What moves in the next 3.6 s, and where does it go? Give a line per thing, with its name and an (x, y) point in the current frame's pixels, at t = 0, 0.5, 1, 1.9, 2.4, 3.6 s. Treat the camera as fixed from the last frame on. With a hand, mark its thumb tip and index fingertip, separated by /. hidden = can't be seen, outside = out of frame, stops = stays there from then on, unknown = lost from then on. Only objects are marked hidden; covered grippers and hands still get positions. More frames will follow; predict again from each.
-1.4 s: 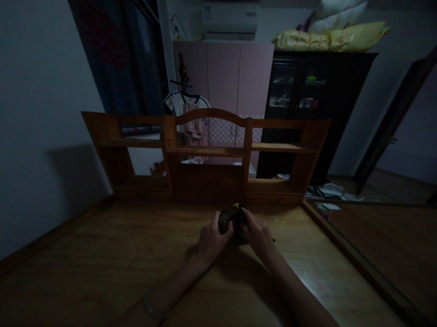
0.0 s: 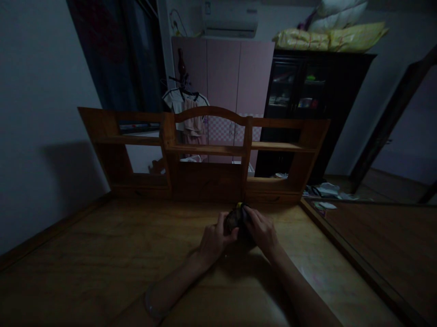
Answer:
yellow cloth with dark trim: (244, 223) (247, 222) (237, 213) (244, 214) (239, 209) (252, 210)
right hand: (248, 219)/(243, 207) (251, 216)/(247, 205) (244, 222)/(238, 208) (252, 219)/(247, 204) (246, 220)/(242, 204) (271, 197)/(256, 198)

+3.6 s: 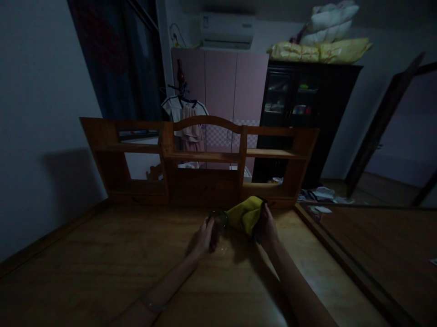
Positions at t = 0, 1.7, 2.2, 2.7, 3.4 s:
small round glass ashtray: hidden (220, 223) (243, 220) (263, 218) (268, 216)
yellow cloth with dark trim: (247, 216) (289, 264) (296, 275) (293, 274) (290, 270)
right hand: (264, 204)/(251, 204) (327, 259)/(313, 252) (340, 321)/(333, 287) (305, 313)/(286, 295) (313, 311)/(297, 290)

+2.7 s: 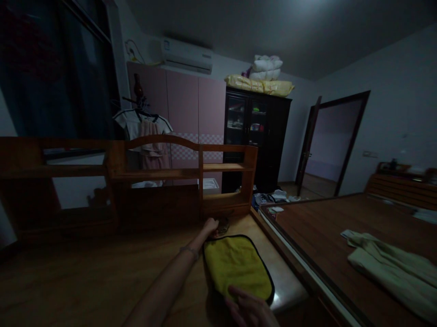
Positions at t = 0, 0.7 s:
left hand: (224, 223)/(221, 224) (212, 263)/(207, 250)
right hand: (241, 298)/(232, 290) (250, 295)/(245, 284)

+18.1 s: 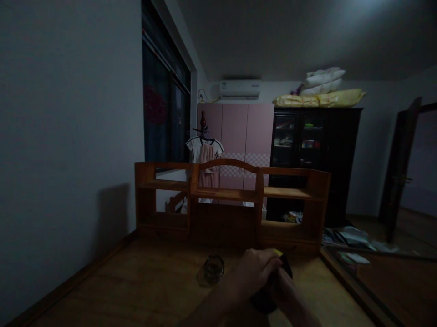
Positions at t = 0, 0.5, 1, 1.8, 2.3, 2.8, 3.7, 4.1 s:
small round glass ashtray: (214, 267) (214, 270) (226, 262) (240, 265) (200, 237) (245, 276) (248, 284) (251, 286)
yellow cloth with dark trim: (273, 280) (264, 273) (258, 268) (255, 274) (211, 233) (224, 281) (228, 290) (235, 302)
left hand: (280, 262)/(284, 266) (213, 300)/(215, 253) (227, 276)/(223, 244) (242, 274)/(237, 250) (213, 240)/(195, 223) (255, 297)/(243, 262) (249, 309)/(252, 269) (248, 306)/(252, 269)

